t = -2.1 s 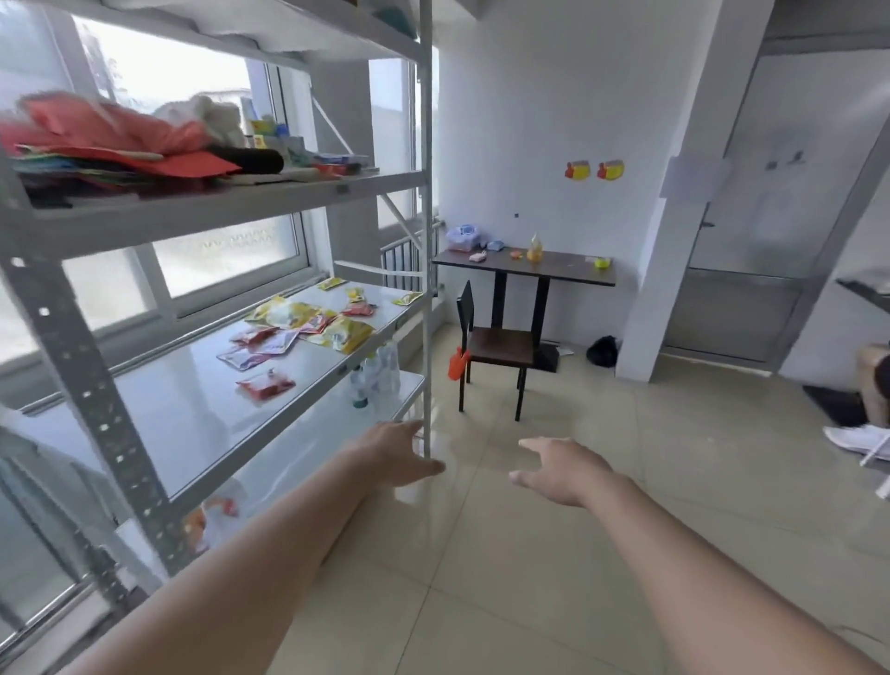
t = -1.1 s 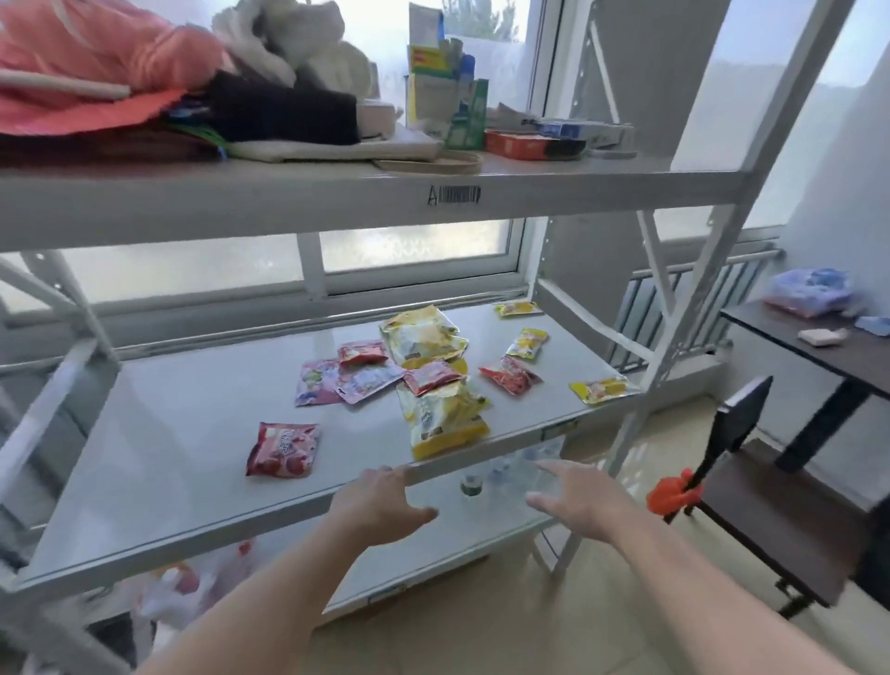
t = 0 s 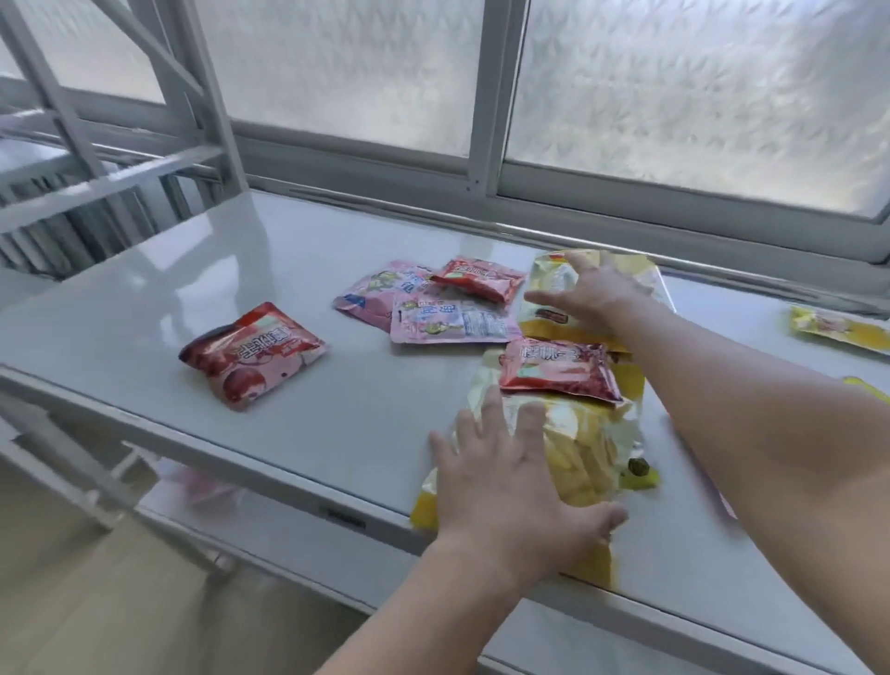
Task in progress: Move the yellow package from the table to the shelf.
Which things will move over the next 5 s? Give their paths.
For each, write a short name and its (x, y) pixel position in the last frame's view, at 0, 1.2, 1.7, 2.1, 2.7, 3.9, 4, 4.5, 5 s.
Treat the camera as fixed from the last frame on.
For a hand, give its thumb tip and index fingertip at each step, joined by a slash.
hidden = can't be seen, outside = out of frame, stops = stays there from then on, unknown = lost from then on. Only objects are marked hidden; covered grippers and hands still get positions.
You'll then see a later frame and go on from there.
large yellow snack bag: (542, 466) (250, 318) hidden hidden hidden outside outside outside outside
large yellow snack bag: (591, 299) (646, 242) outside hidden hidden outside outside outside outside
left hand: (621, 498)/(535, 394) (265, 397)/(244, 260) unknown
right hand: (523, 295)/(565, 254) (578, 281)/(578, 178) unknown

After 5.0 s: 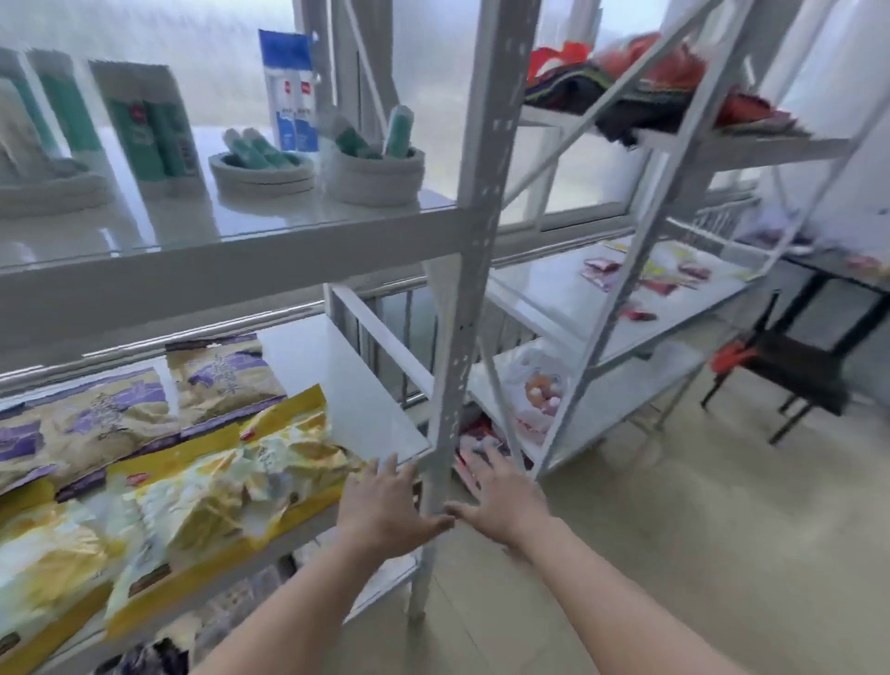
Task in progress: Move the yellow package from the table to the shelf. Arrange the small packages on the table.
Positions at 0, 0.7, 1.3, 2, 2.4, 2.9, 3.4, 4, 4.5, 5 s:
small yellow mango packet: (612, 247) (612, 247) (612, 247) (612, 247) (612, 247) (610, 247) (634, 244) (641, 242) stops
left hand: (456, 516)/(419, 450) (847, 436)/(801, 379) (816, 322)/(782, 294) (768, 289)/(737, 272) (708, 269)/(681, 255) (643, 246)/(624, 245) (659, 250)/(644, 245) (666, 250)/(649, 243) (667, 250)/(651, 242) (661, 258)/(645, 261)
right hand: (443, 504)/(467, 445) outside (870, 340)/(868, 322) (809, 285)/(798, 275) (724, 266)/(713, 255) (666, 239)/(662, 233) (651, 240)/(642, 241) (663, 240)/(650, 242) (659, 243)/(650, 244) (684, 256)/(681, 256)

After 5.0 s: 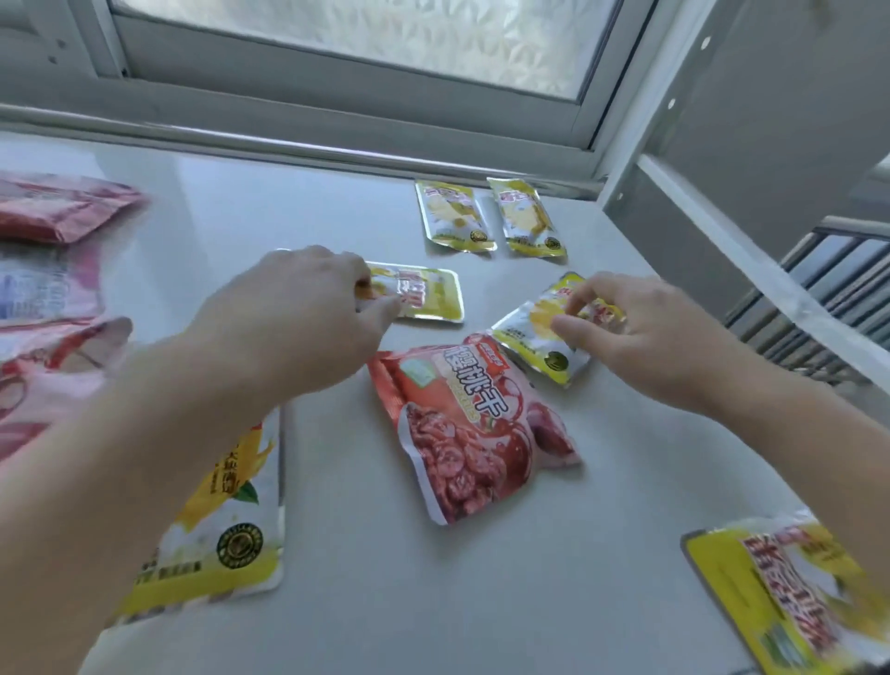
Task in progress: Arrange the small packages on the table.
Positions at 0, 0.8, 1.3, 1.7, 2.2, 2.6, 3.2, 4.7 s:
small yellow mango packet: (378, 290) (454, 311) (433, 311) (445, 324) (463, 294) (479, 303) (488, 308) (488, 308)
small yellow mango packet: (556, 327) (573, 322) (579, 316) stops
small yellow mango packet: (209, 501) (209, 501) (209, 501) (209, 501) (209, 501) (209, 501) (174, 458) (556, 568)
small yellow mango packet: (807, 592) (807, 592) (807, 592) (807, 592) (807, 592) (807, 592) (722, 536) (717, 555)
left hand: (401, 292)/(369, 284) (434, 312)/(438, 291) (408, 297)/(413, 283) (399, 297)/(403, 293) (428, 359)/(456, 365) (438, 347)/(463, 335) (256, 567)/(209, 464) (599, 650)/(590, 558)
right hand: (555, 325)/(567, 320) (597, 342)/(585, 309) (463, 330)/(452, 301) (475, 350)/(471, 335) (449, 306)/(439, 345) (476, 334)/(471, 299) (714, 560)/(676, 514) (815, 608)/(743, 541)

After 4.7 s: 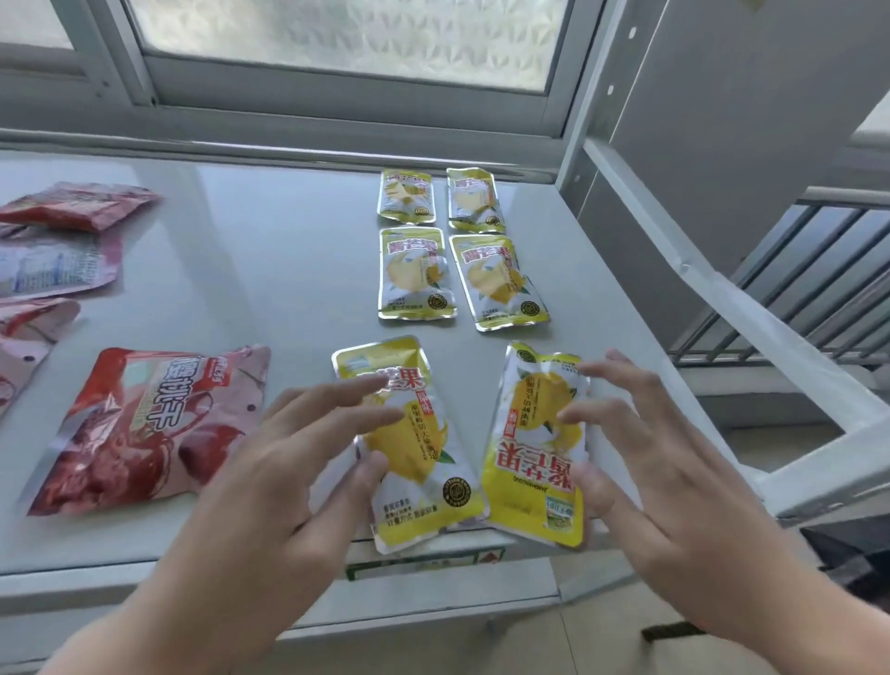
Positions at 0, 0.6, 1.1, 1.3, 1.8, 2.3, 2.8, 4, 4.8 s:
small yellow mango packet: (416, 274) (416, 274) (416, 274) (416, 274) (416, 274) (416, 274) (404, 270) (373, 264) (373, 264)
small yellow mango packet: (498, 281) (498, 281) (498, 281) (498, 281) (498, 281) (498, 281) (492, 279) (454, 270) (454, 270)
small yellow mango packet: (407, 441) (415, 430) (426, 431) (437, 422) (444, 426) (459, 394) stops
small yellow mango packet: (541, 441) (542, 411) (523, 404) (517, 396) (468, 378) outside stops
red dried cherry packet: (156, 429) (156, 429) (156, 429) (156, 429) (156, 429) (156, 429) (156, 429) (156, 429) (171, 327)
red dried cherry packet: (79, 206) (79, 206) (79, 206) (79, 206) (79, 206) (79, 206) (79, 206) (76, 195) (139, 200)
left hand: (385, 461)/(413, 423) (401, 489)/(428, 399) (410, 481)/(432, 394) (430, 473)/(434, 389) (438, 497)/(426, 396) outside (364, 287)/(370, 237) (17, 243)/(31, 200) (136, 260)/(163, 203)
right hand: (573, 459)/(548, 424) (567, 485)/(558, 430) (542, 453)/(537, 395) (542, 459)/(531, 391) (542, 440)/(530, 384) (411, 384)/(417, 333) (476, 279)/(466, 247) (55, 217)/(74, 202) (137, 338)/(161, 272)

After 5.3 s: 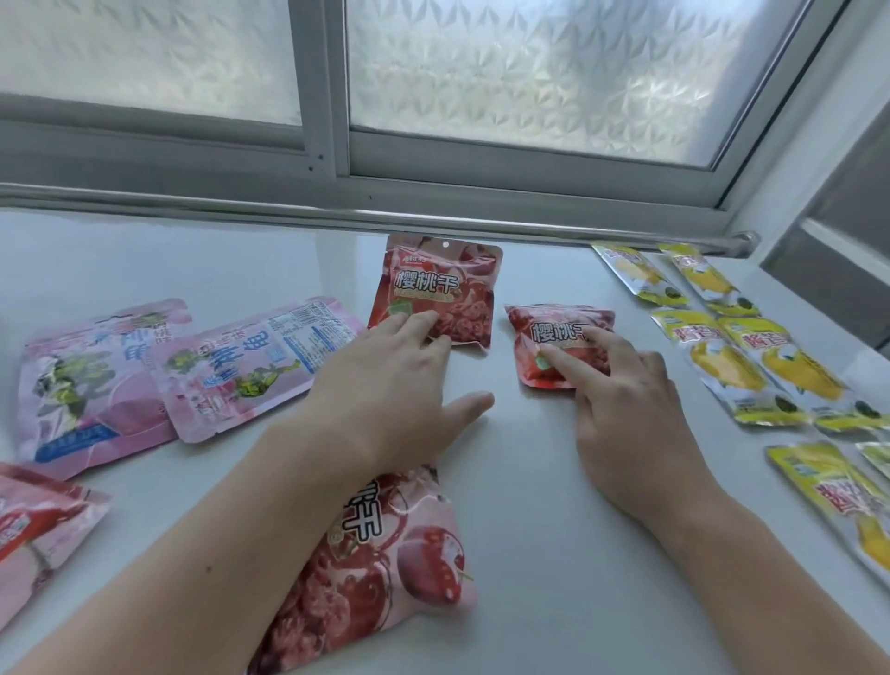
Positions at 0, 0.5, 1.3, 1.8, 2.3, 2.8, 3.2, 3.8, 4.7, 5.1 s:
red dried cherry packet: (560, 344) (543, 307) stops
red dried cherry packet: (364, 564) (364, 564) (588, 440) (568, 400) (566, 400) (575, 399) (580, 395) (573, 390) (556, 384) (555, 384)
red dried cherry packet: (39, 529) (39, 529) (39, 529) (177, 528) (273, 527) (453, 396) (455, 388) (446, 381) (454, 384) (461, 390)
left hand: (496, 382)/(455, 317) (493, 377)/(449, 304) (448, 319)/(434, 297) unknown
right hand: (583, 392)/(541, 341) (522, 349)/(531, 297) (560, 513)/(580, 458) (548, 506)/(560, 421) (557, 502)/(569, 421) (567, 488)/(583, 414) (559, 492)/(584, 405) (559, 498)/(580, 395) (535, 353)/(525, 309) (533, 347)/(527, 303)

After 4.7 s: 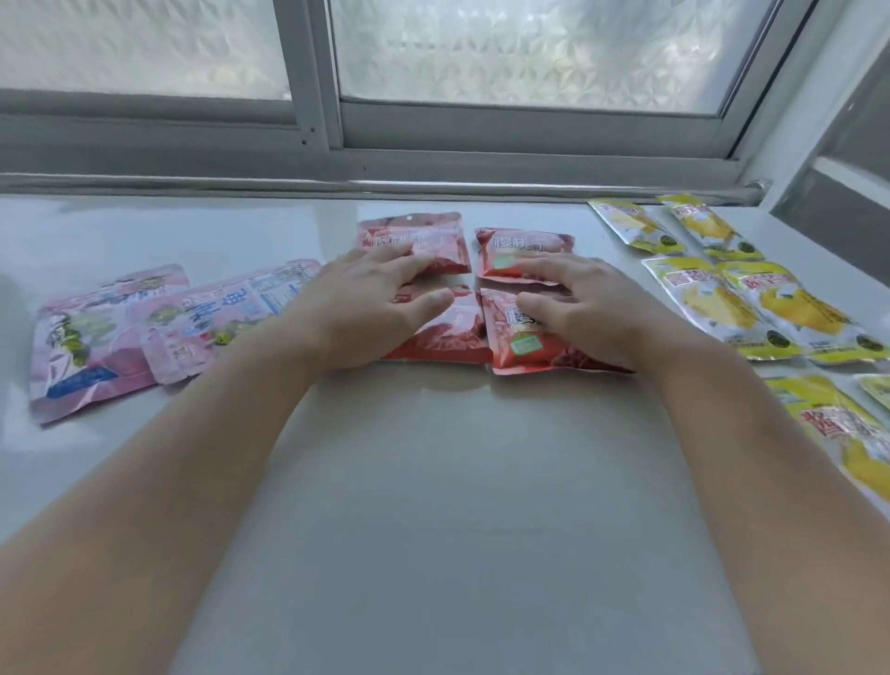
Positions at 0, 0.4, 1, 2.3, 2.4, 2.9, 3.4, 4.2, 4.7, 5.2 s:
red dried cherry packet: (524, 255) (527, 251) (520, 252) (473, 248) stops
red dried cherry packet: (414, 242) (421, 246) (428, 252) (396, 250) stops
red dried cherry packet: (545, 331) (544, 331) (536, 322) (495, 315) stops
red dried cherry packet: (434, 327) (439, 331) (438, 324) (400, 322) stops
pink snack packet: (100, 341) (100, 341) (100, 341) outside outside outside outside outside outside hidden
pink snack packet: (225, 319) (225, 319) (225, 319) (186, 279) (144, 285) outside (132, 311) (29, 300) outside hidden
left hand: (450, 291)/(439, 250) (461, 299)/(450, 252) (455, 305)/(446, 253) outside/(13, 320) outside/(6, 300) outside outside outside outside unknown
right hand: (513, 293)/(508, 255) (513, 289)/(510, 249) (505, 291)/(513, 284) (54, 349)/(116, 284) (61, 343)/(115, 279) outside (88, 250)/(135, 222) outside/(52, 312) outside/(37, 291) unknown

